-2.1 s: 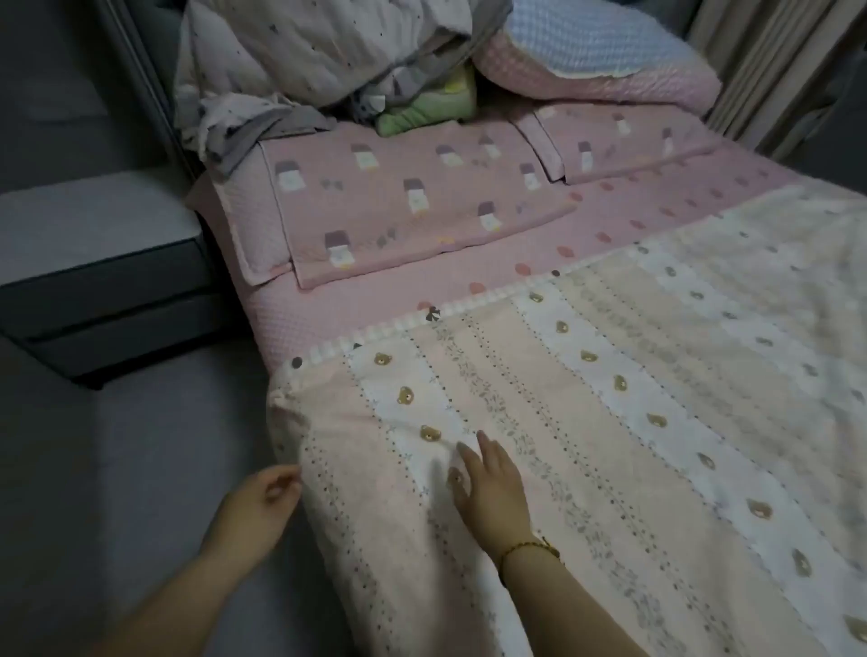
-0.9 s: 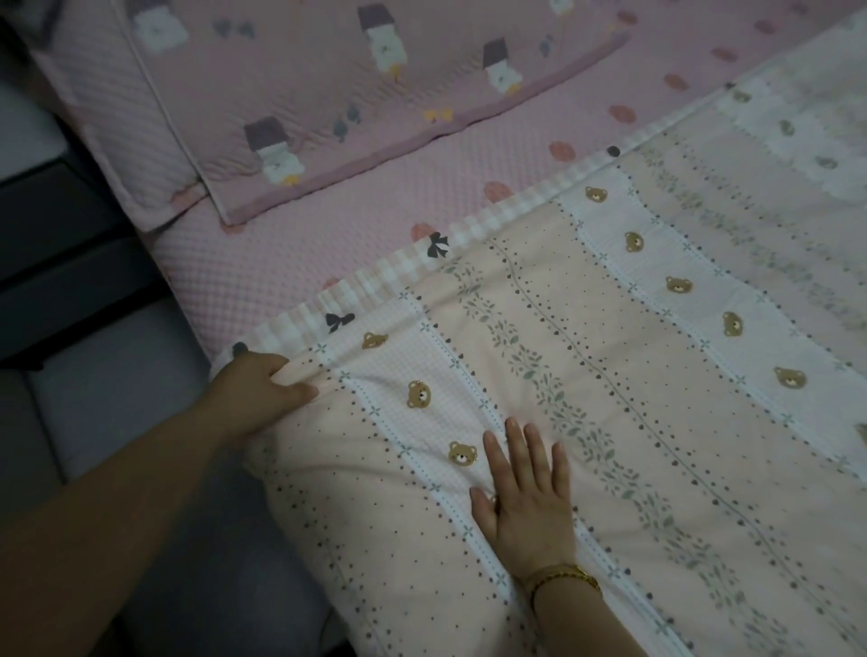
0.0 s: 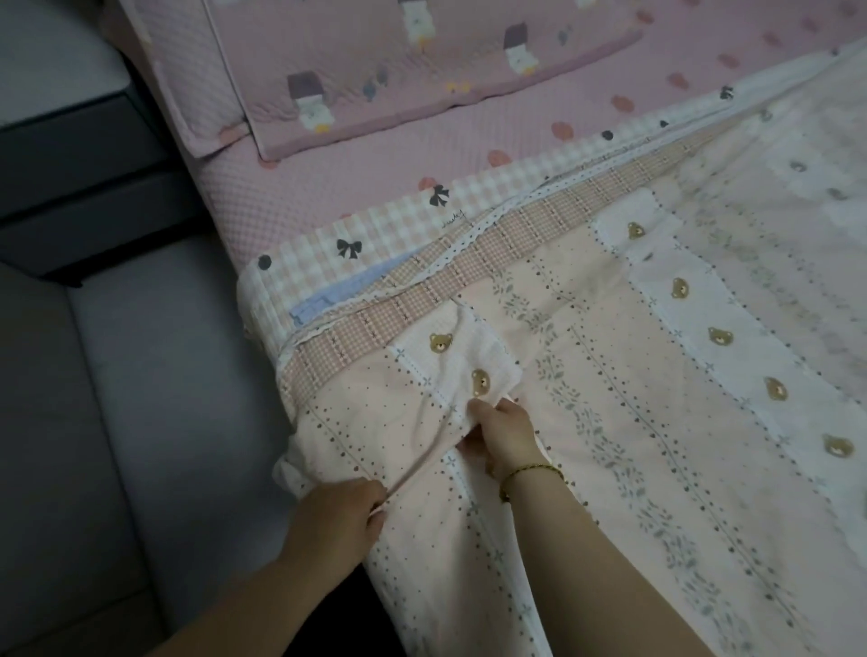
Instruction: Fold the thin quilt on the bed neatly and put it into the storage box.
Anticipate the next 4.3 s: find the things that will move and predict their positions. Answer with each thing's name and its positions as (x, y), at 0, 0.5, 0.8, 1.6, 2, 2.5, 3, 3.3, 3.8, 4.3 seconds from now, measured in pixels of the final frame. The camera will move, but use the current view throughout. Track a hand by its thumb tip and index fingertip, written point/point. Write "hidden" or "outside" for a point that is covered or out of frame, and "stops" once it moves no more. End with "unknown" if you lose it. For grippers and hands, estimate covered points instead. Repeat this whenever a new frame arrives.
peach and white striped thin quilt with bear print: (677, 393) (755, 547) outside outside outside outside outside outside outside outside
left hand: (389, 541)/(376, 536) (354, 649)/(330, 655) outside outside outside outside outside outside outside outside
right hand: (471, 404)/(465, 414) (508, 547)/(516, 573) outside outside outside outside outside outside outside outside

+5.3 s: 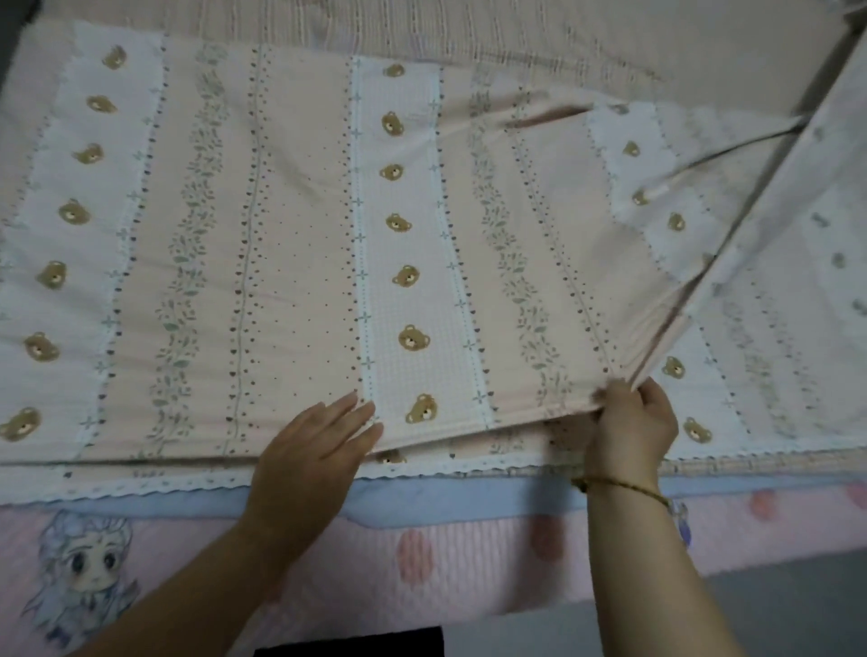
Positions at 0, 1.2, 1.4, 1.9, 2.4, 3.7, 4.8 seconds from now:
peach and white striped thin quilt with bear print: (447, 264) (613, 269) (680, 267) (666, 281) (752, 250) (858, 237) outside
left hand: (352, 441)/(365, 426) (643, 371)/(612, 392) (700, 384)/(627, 406) (700, 403)/(666, 406) (865, 270)/(832, 278) outside outside
right hand: (607, 388)/(605, 371) (750, 276)/(754, 286) (857, 330)/(854, 346) (811, 320)/(805, 322) (849, 210)/(815, 208) outside outside

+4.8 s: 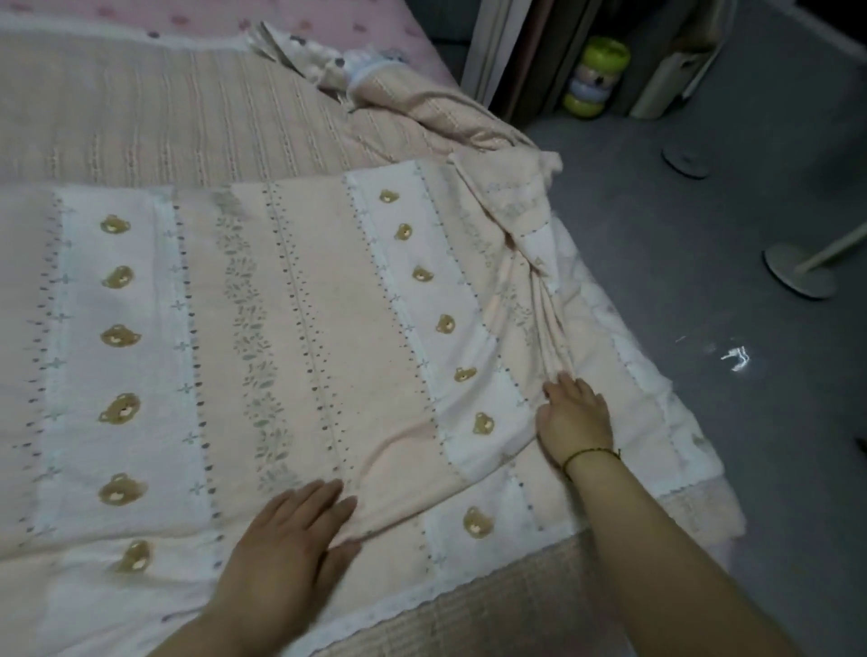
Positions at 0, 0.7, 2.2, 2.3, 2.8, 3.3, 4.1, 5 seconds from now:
peach and white striped thin quilt with bear print: (230, 386) (388, 334) (470, 363) (460, 366) (258, 417) outside outside outside
left hand: (364, 513)/(350, 527) (545, 375)/(531, 392) (628, 477)/(586, 485) (628, 486)/(584, 491) (431, 558)/(423, 470) outside outside unknown
right hand: (546, 396)/(543, 369) (575, 244)/(566, 251) (712, 450)/(702, 444) (713, 445)/(699, 446) (460, 485)/(438, 474) outside/(94, 649) outside outside

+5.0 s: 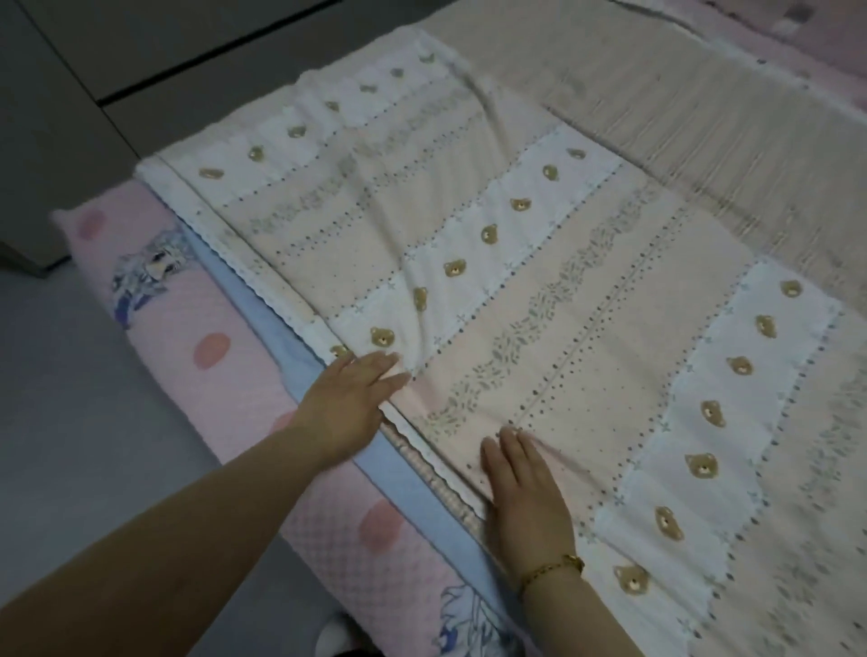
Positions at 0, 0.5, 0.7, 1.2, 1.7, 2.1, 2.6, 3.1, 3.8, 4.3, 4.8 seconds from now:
peach and white striped thin quilt with bear print: (569, 312) (529, 267) (478, 244) (397, 189) (368, 141) (270, 101) (228, 66) (274, 100) (265, 105) (256, 103) (254, 98)
left hand: (371, 409)/(386, 391) (257, 293)/(279, 248) (233, 222)/(253, 210) (166, 184)/(188, 157) (130, 163)/(165, 171) (134, 154)/(161, 147) (117, 104)/(139, 124) (158, 176)/(161, 193) (146, 166)/(160, 173) (139, 160)/(151, 169) (150, 168)/(176, 152)
right hand: (487, 542)/(483, 456) (377, 396)/(377, 337) (347, 324)/(342, 285) (268, 319)/(270, 240) (217, 267)/(219, 201) (173, 168)/(174, 142) (152, 125)/(169, 133) (149, 135)/(184, 171) (134, 137)/(164, 172) (144, 156)/(161, 165) (164, 150)/(182, 161)

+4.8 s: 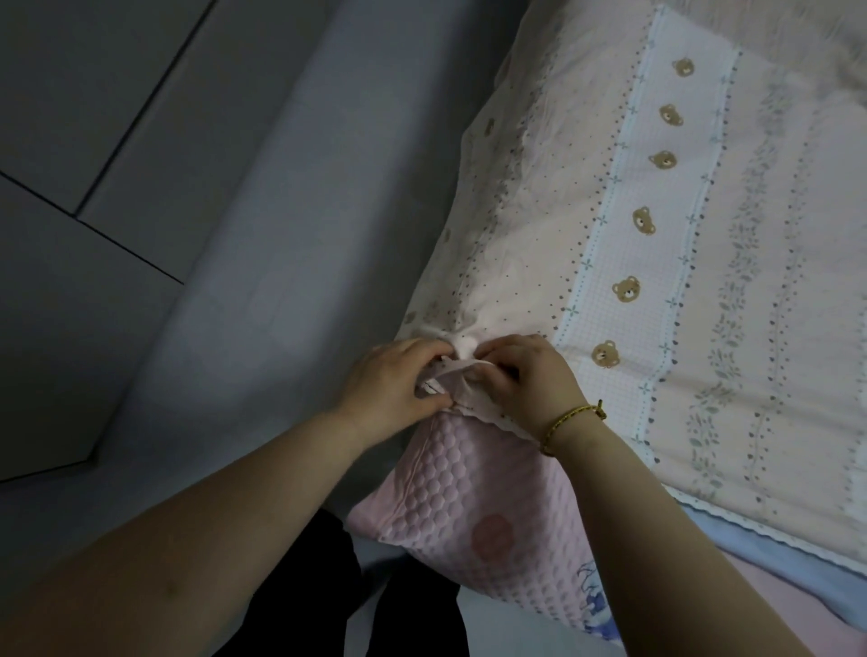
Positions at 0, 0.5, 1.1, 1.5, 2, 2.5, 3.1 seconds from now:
peach and white striped thin quilt with bear print: (732, 291) (733, 291) (724, 278) (724, 259) outside outside outside
left hand: (455, 388)/(454, 338) (454, 382)/(451, 387) (413, 325)/(426, 315) (349, 283)/(355, 289) (342, 54)/(373, 41) (519, 40)/outside (517, 96)/(546, 106)
right hand: (468, 354)/(472, 350) (465, 359)/(469, 356) (476, 376)/(471, 372) (497, 352)/(488, 353) (701, 233)/(720, 232) (489, 148)/(449, 98) (596, 231)/(582, 232)

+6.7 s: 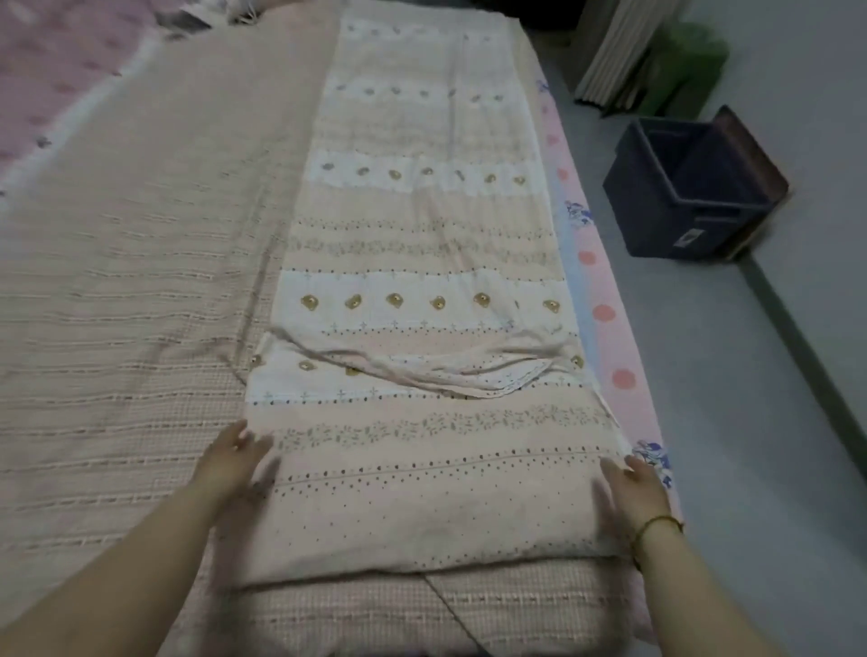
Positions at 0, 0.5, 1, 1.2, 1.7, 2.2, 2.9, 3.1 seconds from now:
peach and white striped thin quilt with bear print: (420, 257) (428, 276) (440, 190) (446, 13) (423, 1) (471, 271) (448, 291) (447, 311)
left hand: (267, 434)/(245, 426) (262, 541)/(272, 547) (267, 347)/(284, 355) outside outside/(60, 53) (196, 555)/(217, 531) (232, 600)/(184, 606) (273, 533)/(232, 520)
right hand: (602, 460)/(616, 460) (587, 507)/(564, 515) (595, 361)/(588, 369) outside (795, 170)/(743, 173) (662, 504)/(644, 491) (622, 573)/(647, 575) (613, 512)/(644, 495)

